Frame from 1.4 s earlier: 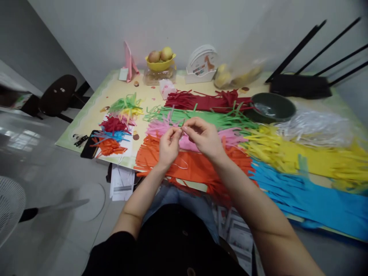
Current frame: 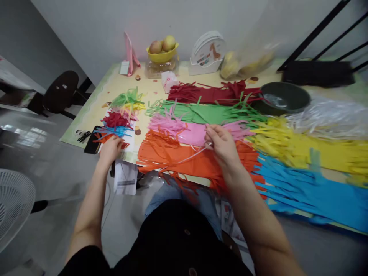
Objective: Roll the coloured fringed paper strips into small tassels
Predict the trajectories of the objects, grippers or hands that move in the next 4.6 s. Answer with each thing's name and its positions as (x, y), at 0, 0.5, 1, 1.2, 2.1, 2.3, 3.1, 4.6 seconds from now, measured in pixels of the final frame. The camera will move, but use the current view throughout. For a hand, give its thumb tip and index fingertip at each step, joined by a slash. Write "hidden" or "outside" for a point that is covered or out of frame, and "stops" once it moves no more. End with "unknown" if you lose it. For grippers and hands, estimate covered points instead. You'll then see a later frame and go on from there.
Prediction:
needle with white ribbon: (195, 154) (192, 156) (192, 156) (189, 153) (199, 148) (198, 148) (205, 141) (200, 150)
orange paper tassel: (119, 145) (120, 142) (115, 134) (132, 124) (185, 129) (187, 127) (194, 142) hidden
blue paper tassel: (115, 132) (115, 132) (115, 132) (115, 132) (115, 132) (115, 132) (115, 132) (195, 129)
left hand: (124, 144)/(126, 143) (123, 131)/(125, 131) (111, 119)/(112, 116) (133, 114)/(128, 106) (188, 126)/(187, 120) (190, 127)/(190, 122) (196, 140)/(197, 141) (191, 122)/(192, 116)
right hand: (206, 129)/(207, 131) (203, 133)/(202, 136) (200, 136)/(199, 137) (199, 134)/(198, 134) (207, 128)/(203, 130) (207, 127)/(204, 130) (212, 125)/(208, 129) (204, 124)/(201, 128)

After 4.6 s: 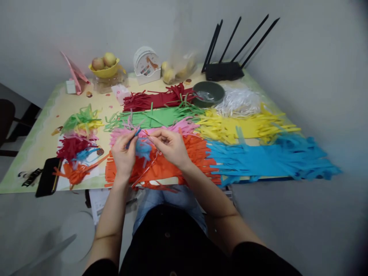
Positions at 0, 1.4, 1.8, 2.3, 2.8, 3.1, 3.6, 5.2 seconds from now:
blue paper tassel: (141, 146) (136, 144) (137, 148) (151, 160) stops
dark red paper tassel: (74, 146) (74, 146) (74, 146) (69, 148) (65, 148) (100, 141) (145, 148) (145, 153)
pink paper tassel: (85, 136) (85, 136) (85, 136) (85, 136) (85, 136) (85, 136) (85, 136) (76, 139)
left hand: (140, 137)/(140, 131) (142, 139)/(141, 138) (145, 151)/(148, 150) (85, 144)/(85, 144) (57, 135)/(57, 132) (96, 127)/(97, 125) (142, 136)/(140, 132) (93, 138)/(95, 140)
right hand: (148, 138)/(148, 141) (148, 141)/(145, 135) (161, 126)/(165, 128) (163, 130)/(166, 130) (161, 131)/(163, 131) (156, 133)/(156, 134) (149, 135)/(147, 139) (166, 126)/(169, 126)

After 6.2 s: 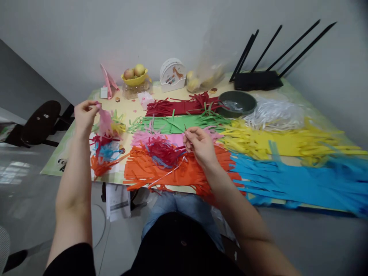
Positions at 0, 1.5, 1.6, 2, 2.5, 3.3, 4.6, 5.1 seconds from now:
needle with white ribbon: (177, 166) (176, 171) (177, 171) (176, 172) (173, 171) (181, 164) (184, 166) (185, 167)
pink paper tassel: (105, 121) (169, 140) (168, 140) (173, 141) (175, 144) (162, 141) hidden hidden
yellow paper tassel: (117, 126) (117, 126) (117, 126) (117, 126) (117, 126) (109, 115) (169, 143) (170, 143)
left hand: (101, 105)/(98, 105) (173, 136)/(171, 132) (173, 135)/(171, 131) (174, 136)/(174, 134) (176, 145)/(177, 144) (105, 107)/(105, 106) (170, 131)/(167, 130) (171, 131)/(167, 131)
right hand: (186, 132)/(187, 133) (175, 138)/(174, 141) (176, 137)/(175, 141) (177, 134)/(178, 136) (177, 136)/(178, 136) (190, 126)/(191, 128) (177, 134)/(176, 136) (176, 133)/(177, 137)

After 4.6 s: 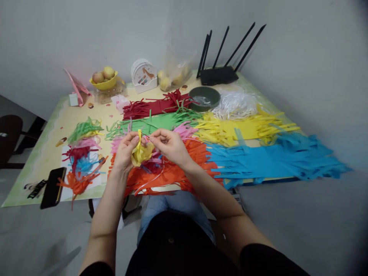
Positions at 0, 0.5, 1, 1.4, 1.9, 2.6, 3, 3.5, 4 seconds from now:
left hand: (142, 138)/(140, 136) (143, 138)/(140, 137) (142, 137)/(139, 137) (143, 137)/(141, 138) (143, 136)/(141, 137) (143, 136)/(141, 138) (143, 136)/(140, 137) (143, 135)/(141, 137) (151, 140)/(149, 141)

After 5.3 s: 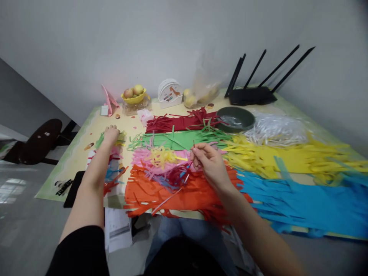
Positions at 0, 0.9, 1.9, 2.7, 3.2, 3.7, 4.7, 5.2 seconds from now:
needle with white ribbon: (183, 184) (183, 199) (181, 201) (184, 202) (178, 203) (176, 204) (172, 208) (172, 207)
green paper tassel: (107, 138) (173, 174) (172, 172) (175, 173) (177, 174) (171, 187) stops
orange paper tassel: (112, 182) (112, 182) (112, 182) (112, 182) (112, 182) (95, 192) (182, 188) (173, 170)
left hand: (119, 133)/(120, 133) (178, 160)/(180, 164) (174, 159)/(170, 153) (175, 157)/(171, 152) (181, 166)/(181, 164) (118, 186)/(121, 186) (178, 167)/(177, 166) (171, 159)/(169, 154)
right hand: (192, 149)/(192, 150) (179, 155)/(177, 153) (179, 162)/(177, 164) (182, 159)/(181, 163) (179, 162)/(180, 159) (197, 154)/(201, 153) (184, 158)/(180, 155) (180, 164)/(177, 163)

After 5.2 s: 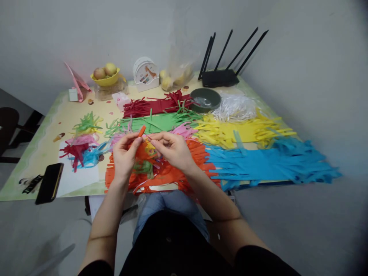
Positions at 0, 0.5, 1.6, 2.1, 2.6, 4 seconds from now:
needle with white ribbon: (144, 182) (143, 182) (144, 135) (148, 130) (148, 138) (166, 158)
orange paper tassel: (139, 146) (143, 155) (140, 170) stops
blue paper tassel: (92, 156) (92, 156) (119, 146) (148, 155) (143, 145) (143, 155)
left hand: (142, 139)/(140, 135) (149, 145)/(150, 142) (123, 142)/(123, 140) (149, 148)/(152, 147) (143, 141)/(140, 137) (133, 156)/(135, 152)
right hand: (150, 142)/(148, 142) (150, 142)/(150, 137) (143, 138)/(144, 135) (149, 136)/(149, 136) (151, 144)/(150, 146) (173, 121)/(178, 121)

